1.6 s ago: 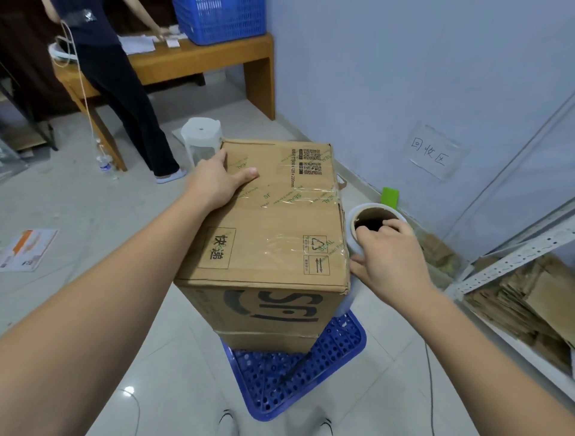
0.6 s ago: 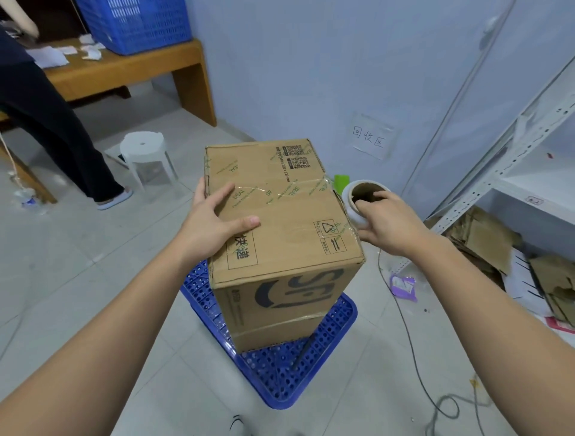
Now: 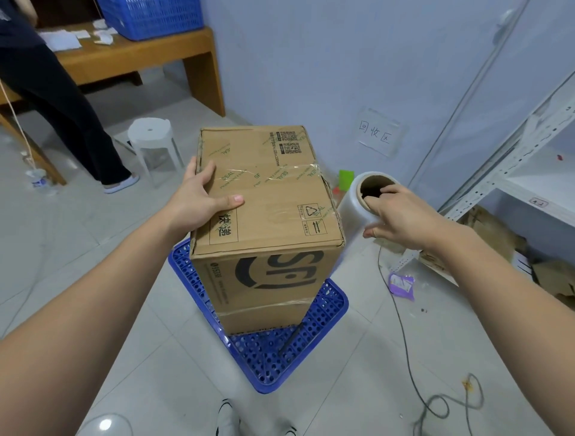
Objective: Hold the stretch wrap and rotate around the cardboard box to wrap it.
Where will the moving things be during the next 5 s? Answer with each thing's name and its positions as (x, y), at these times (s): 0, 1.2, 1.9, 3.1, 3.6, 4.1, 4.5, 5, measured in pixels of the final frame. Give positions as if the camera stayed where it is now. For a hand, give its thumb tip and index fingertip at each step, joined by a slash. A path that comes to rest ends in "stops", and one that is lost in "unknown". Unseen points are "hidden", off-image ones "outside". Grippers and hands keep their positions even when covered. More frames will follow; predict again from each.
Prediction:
roll of clear stretch wrap: (358, 216) (362, 229) (360, 223) (375, 239) (373, 251) (372, 258) (368, 260) (364, 262)
brown SF Express cardboard box: (265, 229) (263, 222) (266, 222) (264, 221) (265, 221) (270, 221) (279, 219) (281, 219)
left hand: (243, 195)/(210, 160) (243, 194)/(213, 158) (242, 196)/(212, 159) (245, 193)/(214, 157) (245, 192)/(214, 155) (250, 187)/(216, 151) (257, 182)/(222, 151) (253, 179)/(222, 149)
right hand: (363, 233)/(382, 218) (360, 220)/(392, 209) (363, 227)/(391, 209) (380, 227)/(416, 226) (366, 236)/(401, 228) (375, 264)/(401, 242) (362, 262)/(389, 240) (341, 242)/(378, 236)

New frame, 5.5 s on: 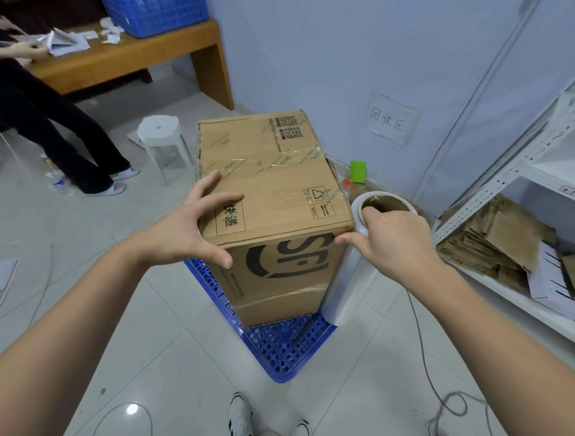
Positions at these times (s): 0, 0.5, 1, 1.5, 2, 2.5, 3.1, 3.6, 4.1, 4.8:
roll of clear stretch wrap: (357, 263) (360, 252) (366, 255) (370, 263) (367, 275) (361, 284) (363, 286) (358, 315) (352, 316) (326, 300)
brown SF Express cardboard box: (273, 218) (276, 211) (283, 215) (284, 221) (284, 222) (285, 222) (285, 225) (287, 225) (289, 227) (262, 210)
left hand: (236, 260)/(245, 198) (250, 234)/(246, 181) (264, 246)/(253, 191) (268, 250)/(256, 193) (268, 246)/(255, 191) (273, 246)/(259, 192) (276, 242)/(260, 190) (280, 243)/(263, 191) (284, 245)/(266, 192) (264, 271)/(266, 199)
right hand: (335, 238)/(371, 228) (345, 217)/(383, 216) (363, 240)/(400, 228) (378, 258)/(418, 250) (389, 282)/(425, 262) (400, 283)/(404, 283) (371, 291)/(404, 284) (381, 320)/(403, 312) (371, 313)/(384, 309) (325, 296)/(348, 293)

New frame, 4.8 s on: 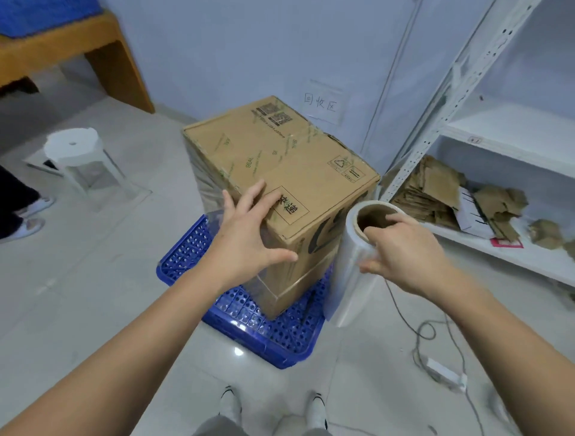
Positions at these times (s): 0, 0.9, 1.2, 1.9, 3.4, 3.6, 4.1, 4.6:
roll of clear stretch wrap: (358, 265) (316, 319) (314, 323) (289, 291) (247, 306) (246, 302) (253, 287) (230, 272)
brown SF Express cardboard box: (280, 200) (269, 213) (265, 216) (241, 192) (248, 200) (246, 196) (247, 184) (246, 184)
left hand: (299, 255)/(279, 189) (298, 255)/(277, 189) (290, 255)/(275, 189) (248, 229)/(269, 195) (285, 246)/(318, 192) (277, 246)/(316, 195) (231, 206)/(282, 169) (234, 205)/(282, 168)
right hand: (355, 262)/(376, 253) (345, 332)/(346, 321) (318, 335)/(337, 302) (275, 263)/(309, 272) (237, 276)/(275, 294) (245, 261)/(279, 281) (269, 249)/(289, 282) (227, 268)/(242, 284)

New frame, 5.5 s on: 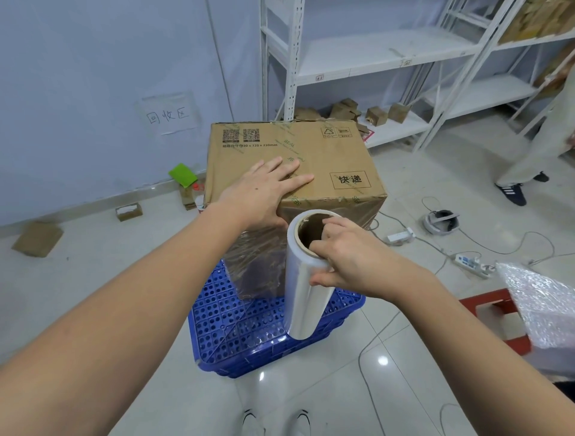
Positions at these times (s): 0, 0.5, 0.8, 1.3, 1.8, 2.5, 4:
roll of clear stretch wrap: (308, 276) (309, 277) (312, 278) (312, 280) (315, 292) (297, 309) (258, 284)
brown SF Express cardboard box: (289, 202) (292, 202) (295, 202) (293, 202) (287, 207) (284, 209) (237, 205)
left hand: (292, 223)/(312, 170) (287, 228)/(304, 168) (254, 233)/(268, 165) (263, 222)/(259, 174) (265, 225)/(255, 179) (271, 229)/(258, 184) (217, 261)/(259, 201)
right hand: (309, 276)/(323, 261) (283, 248)/(311, 248) (286, 251)/(313, 251) (289, 253)/(316, 254) (303, 281)/(332, 273) (295, 316)/(308, 295) (252, 256)/(280, 264)

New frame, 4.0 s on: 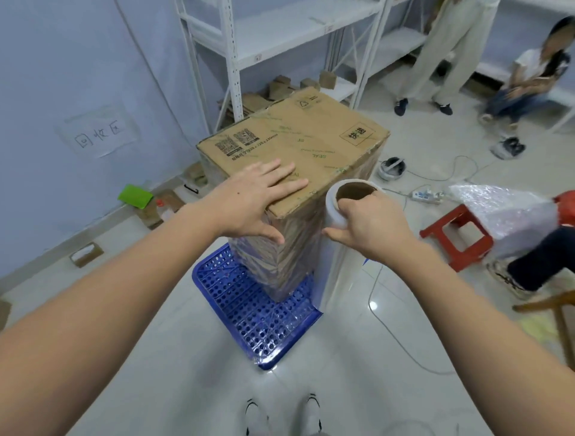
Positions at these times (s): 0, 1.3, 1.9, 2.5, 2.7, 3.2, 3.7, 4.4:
roll of clear stretch wrap: (338, 247) (322, 279) (334, 277) (328, 264) (331, 265) (306, 277) (299, 283) (331, 289)
brown SF Express cardboard box: (289, 184) (290, 188) (284, 186) (278, 176) stops
left hand: (289, 241)/(306, 175) (289, 240)/(306, 175) (302, 225)/(306, 180) (333, 193)/(345, 155) (337, 187)/(349, 155) (345, 176)/(351, 154) (347, 192)/(348, 158) (334, 225)/(347, 155)
right hand: (321, 225)/(353, 222) (299, 278)/(330, 259) (315, 259)/(352, 253) (312, 238)/(348, 244) (322, 243)/(350, 250) (303, 278)/(338, 278) (300, 284)/(341, 284) (329, 279)/(370, 282)

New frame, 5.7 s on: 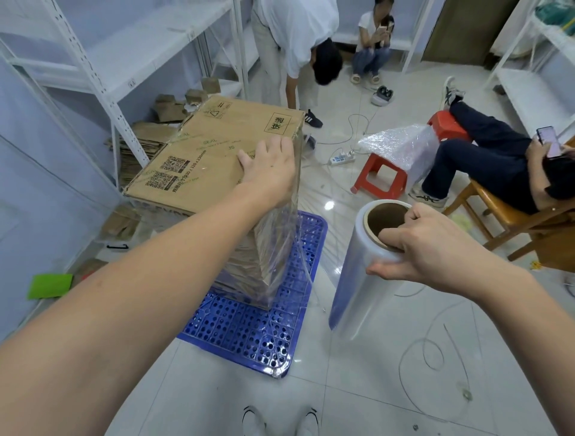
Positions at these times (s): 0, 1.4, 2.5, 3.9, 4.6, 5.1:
roll of clear stretch wrap: (367, 270) (321, 303) (269, 318) (134, 325) (170, 320) (158, 295)
brown SF Express cardboard box: (225, 196) (220, 195) (211, 200) (213, 195) (191, 197) (176, 179)
left hand: (278, 178)/(283, 150) (272, 180)/(280, 171) (269, 201)/(268, 204) (283, 181)/(284, 186) (116, 226)/(180, 174) (145, 216)/(188, 178)
right hand: (370, 271)/(408, 258) (321, 320)/(349, 304) (298, 324)/(280, 312) (118, 336)/(143, 348) (175, 325)/(187, 328) (163, 296)/(158, 308)

